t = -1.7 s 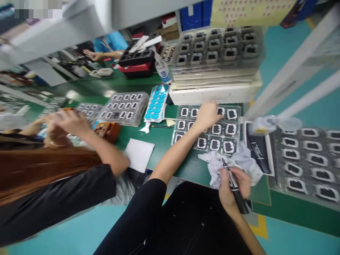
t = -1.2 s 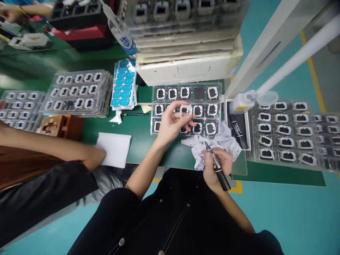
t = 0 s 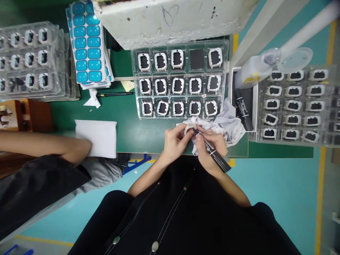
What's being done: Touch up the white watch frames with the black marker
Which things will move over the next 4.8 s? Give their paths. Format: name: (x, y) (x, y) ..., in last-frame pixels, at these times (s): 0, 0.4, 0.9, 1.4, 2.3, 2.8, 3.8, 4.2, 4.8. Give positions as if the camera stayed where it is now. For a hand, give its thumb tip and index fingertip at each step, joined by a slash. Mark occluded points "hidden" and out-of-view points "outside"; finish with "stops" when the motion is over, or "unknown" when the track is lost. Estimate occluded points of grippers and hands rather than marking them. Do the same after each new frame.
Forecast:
black marker: (212, 152) (213, 152) (211, 154) (211, 155) (210, 153) (215, 156) (217, 155) (217, 158) (221, 154)
white watch frame: (190, 130) (191, 129) (191, 130) (191, 130) (190, 130) (191, 132) (191, 131) (191, 131) (192, 106)
left hand: (194, 130)/(189, 138) (194, 130)/(191, 136) (194, 131)/(189, 139) (193, 132)/(189, 139) (193, 131)/(191, 136) (198, 131)/(195, 131) (199, 131)/(194, 136) (200, 135)/(194, 134) (203, 107)/(198, 105)
right hand: (198, 137)/(201, 138) (197, 136)/(201, 137) (197, 136)/(199, 138) (196, 137)/(198, 138) (196, 136)/(198, 139) (199, 140)/(204, 142) (202, 141)/(206, 141) (202, 145)/(206, 145) (207, 141)/(213, 142)

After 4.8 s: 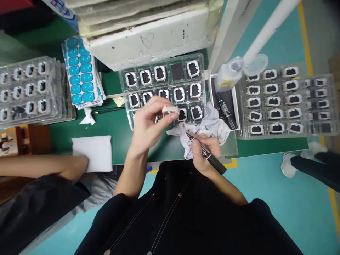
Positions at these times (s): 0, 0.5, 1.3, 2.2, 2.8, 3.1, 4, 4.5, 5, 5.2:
black marker: (207, 154) (208, 155) (208, 153) (202, 152) (202, 151) (202, 151) (200, 154) (201, 153) stops
white watch frame: (171, 113) hidden hidden (177, 72) stops
white watch frame: (193, 69) (193, 69) (171, 59) (180, 132) stops
left hand: (182, 113)/(179, 111) (187, 70)/(182, 66) (192, 62)/(176, 63) (184, 134)/(180, 142) (184, 135)/(179, 143) stops
right hand: (194, 143)/(199, 143) (194, 142)/(198, 142) (194, 142)/(198, 142) (187, 140)/(189, 142) (186, 139)/(188, 140) (185, 139)/(187, 140) (185, 140)/(186, 140) (185, 139)/(186, 140) stops

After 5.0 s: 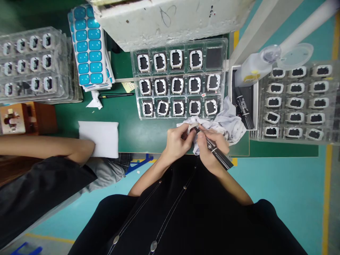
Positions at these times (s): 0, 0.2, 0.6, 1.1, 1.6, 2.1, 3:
black marker: (215, 150) (215, 150) (214, 151) (216, 152) (218, 152) (217, 152) (222, 156)
white watch frame: (193, 128) (193, 128) (192, 129) (191, 129) (188, 129) (190, 128) (209, 74)
left hand: (194, 130)/(187, 138) (194, 130)/(187, 138) (194, 131)/(188, 138) (197, 131)/(192, 134) (198, 131)/(192, 132) (198, 129)/(193, 132) (211, 79)/(207, 57)
right hand: (199, 134)/(200, 135) (199, 133)/(201, 135) (198, 134)/(199, 136) (200, 137)/(203, 138) (202, 140)/(209, 141) (202, 139)/(207, 140) (210, 140)/(217, 139)

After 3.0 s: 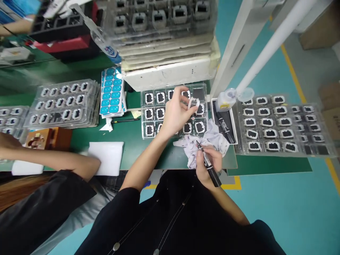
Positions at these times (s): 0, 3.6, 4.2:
black marker: (209, 165) (179, 145) (183, 143)
white watch frame: (194, 105) (198, 94) (198, 94)
left hand: (195, 108)/(191, 95) (182, 143)/(185, 142) (184, 147)/(185, 143)
right hand: (199, 153)/(204, 151) (260, 124)/(263, 119) (264, 129)/(260, 129)

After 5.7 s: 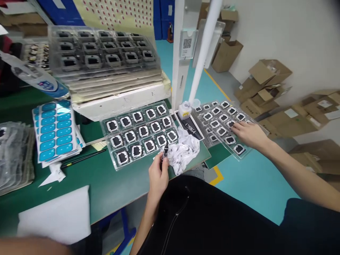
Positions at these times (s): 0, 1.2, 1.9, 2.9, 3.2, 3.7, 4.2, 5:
black marker: (164, 156) (145, 179) (109, 167) (67, 114) (68, 111) (72, 112) (81, 113) (97, 116)
white watch frame: (239, 149) (202, 192) (165, 201) (116, 155) (118, 151) (118, 152) (120, 153) (120, 155)
clear plastic tray of watch frames: (229, 128) (194, 157) (175, 158) (139, 124) (139, 122) (141, 124) (142, 125) (145, 126)
crumpled white cloth: (182, 151) (182, 151) (182, 151) (182, 151) (182, 151) (177, 153) (175, 158) (178, 154)
left hand: (165, 158)/(165, 154) (162, 174)/(151, 179) (132, 159)/(121, 168) (89, 104)/(82, 118) (87, 103)/(82, 117) (87, 111)/(87, 120) (93, 112)/(90, 121) (105, 118)/(98, 124)
right hand: (239, 130)/(234, 131) (192, 157)/(195, 160) (200, 138)/(200, 131) (169, 118)/(167, 109) (169, 115)/(167, 107) (182, 137)/(180, 132) (179, 152)/(179, 149) (174, 153)/(171, 150)

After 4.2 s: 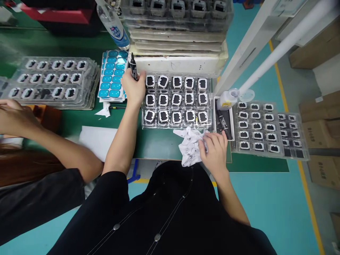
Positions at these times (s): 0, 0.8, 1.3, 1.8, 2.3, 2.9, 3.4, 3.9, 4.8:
black marker: (133, 67) (144, 75) (142, 77) (173, 126) (188, 153) (194, 143) (191, 141) (209, 150) (195, 148)
white watch frame: (150, 116) (149, 118) (149, 118) (149, 118) (149, 118) (149, 119) (141, 119) stops
clear plastic tray of watch frames: (176, 100) (179, 102) (176, 103) (175, 103) (175, 103) (176, 103) (167, 103) stops
crumpled white cloth: (193, 145) (199, 143) (199, 143) (203, 139) (204, 135) stops
left hand: (142, 70)/(137, 78) (149, 80)/(142, 83) (150, 80)/(139, 84) (178, 131)/(179, 131) (156, 130)/(159, 124) (148, 121)/(149, 119) (137, 123)/(139, 119) (144, 128)/(141, 123) (141, 118)/(137, 120)
right hand: (200, 141)/(201, 139) (194, 140)/(193, 136) (195, 138)/(193, 132) (193, 145)/(186, 136) (185, 150)/(183, 148) (199, 144)/(190, 140) (198, 140)/(189, 137) (196, 147)/(204, 145) (187, 146)/(189, 144)

